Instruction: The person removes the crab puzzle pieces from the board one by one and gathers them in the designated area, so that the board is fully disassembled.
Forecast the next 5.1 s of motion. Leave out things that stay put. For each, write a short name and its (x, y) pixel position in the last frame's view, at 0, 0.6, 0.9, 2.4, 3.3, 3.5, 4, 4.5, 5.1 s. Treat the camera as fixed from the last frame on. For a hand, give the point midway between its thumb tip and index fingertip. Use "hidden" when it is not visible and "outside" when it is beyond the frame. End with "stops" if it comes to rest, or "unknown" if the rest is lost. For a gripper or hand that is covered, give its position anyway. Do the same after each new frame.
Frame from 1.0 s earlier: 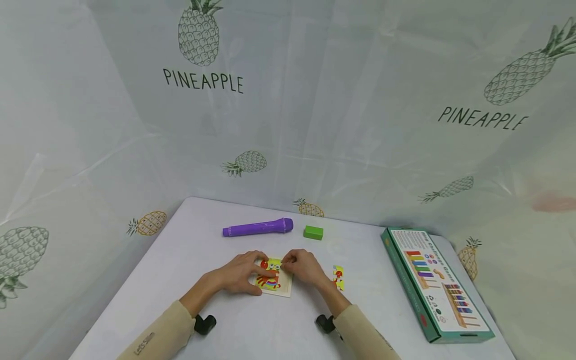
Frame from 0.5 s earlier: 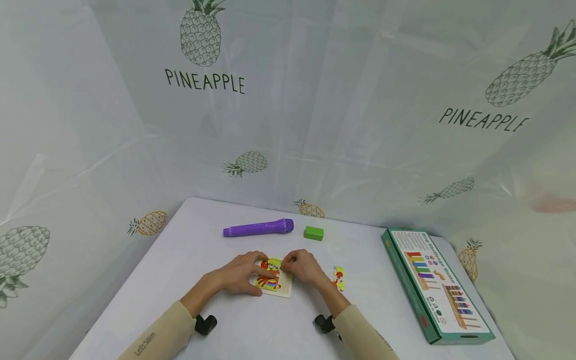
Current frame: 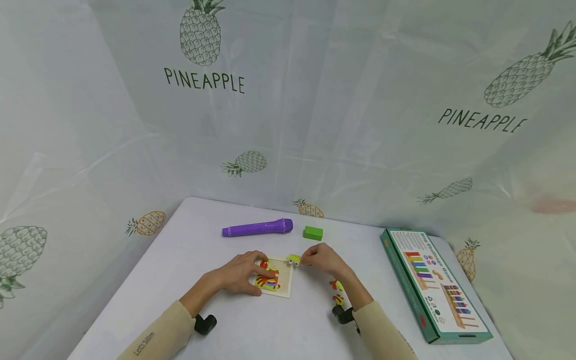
yellow-green puzzle piece with eyes: (293, 260) (318, 267) (323, 266) stops
right hand: (303, 265) (331, 271) (334, 272) (333, 269) (281, 274) (276, 275) stops

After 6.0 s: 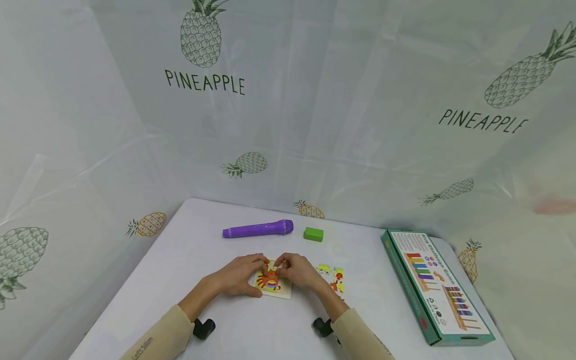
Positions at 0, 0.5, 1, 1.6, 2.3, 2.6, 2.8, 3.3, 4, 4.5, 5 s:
orange center puzzle piece: (272, 274) (272, 274) (273, 274) (292, 267) (319, 283) (323, 282) stops
right hand: (275, 273) (276, 274) (277, 272) (296, 263) (323, 279) (326, 279) (327, 279) (326, 279) (326, 279) (322, 273) (298, 281)

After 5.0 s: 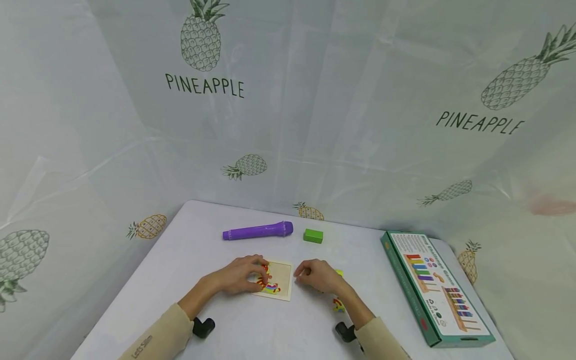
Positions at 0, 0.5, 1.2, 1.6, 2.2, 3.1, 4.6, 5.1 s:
purple-striped puzzle piece: (272, 288) (272, 288) (271, 288) (271, 289) (271, 288) (309, 284) (322, 301) (323, 301)
right hand: (298, 283) (278, 291) (277, 291) (277, 290) (278, 290) (317, 285) (329, 302) (329, 303)

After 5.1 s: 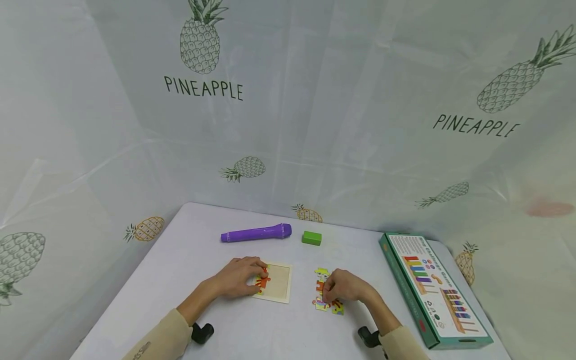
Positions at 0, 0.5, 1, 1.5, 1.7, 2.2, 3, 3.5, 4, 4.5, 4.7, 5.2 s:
right hand: (328, 305) (328, 304) (313, 292) (280, 282) (273, 281) (270, 281) (268, 280) (268, 280) (269, 276) (269, 271) stops

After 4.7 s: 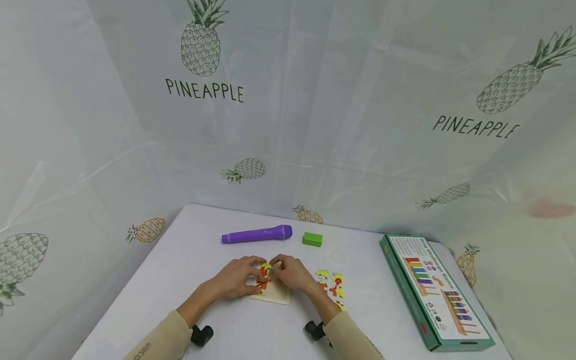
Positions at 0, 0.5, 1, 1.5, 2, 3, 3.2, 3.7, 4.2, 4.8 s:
red claw corner puzzle piece: (265, 269) (266, 269) (293, 261) (310, 271) stops
right hand: (270, 272) (273, 270) (300, 261) (316, 270) (315, 271) (314, 272) (315, 272) (313, 271) (306, 269) (271, 279)

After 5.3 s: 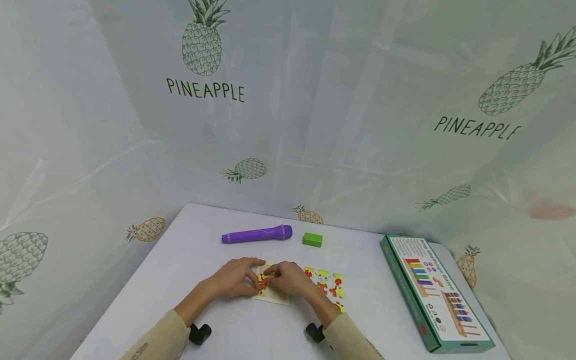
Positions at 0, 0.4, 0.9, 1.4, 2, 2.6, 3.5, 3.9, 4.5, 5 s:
yellow and orange edge puzzle piece: (262, 279) (261, 279) (262, 277) (264, 277) (294, 275) (306, 286) stops
right hand: (265, 283) (266, 282) (266, 281) (267, 279) (297, 276) (310, 288) (311, 286) (312, 286) (311, 287) (305, 281)

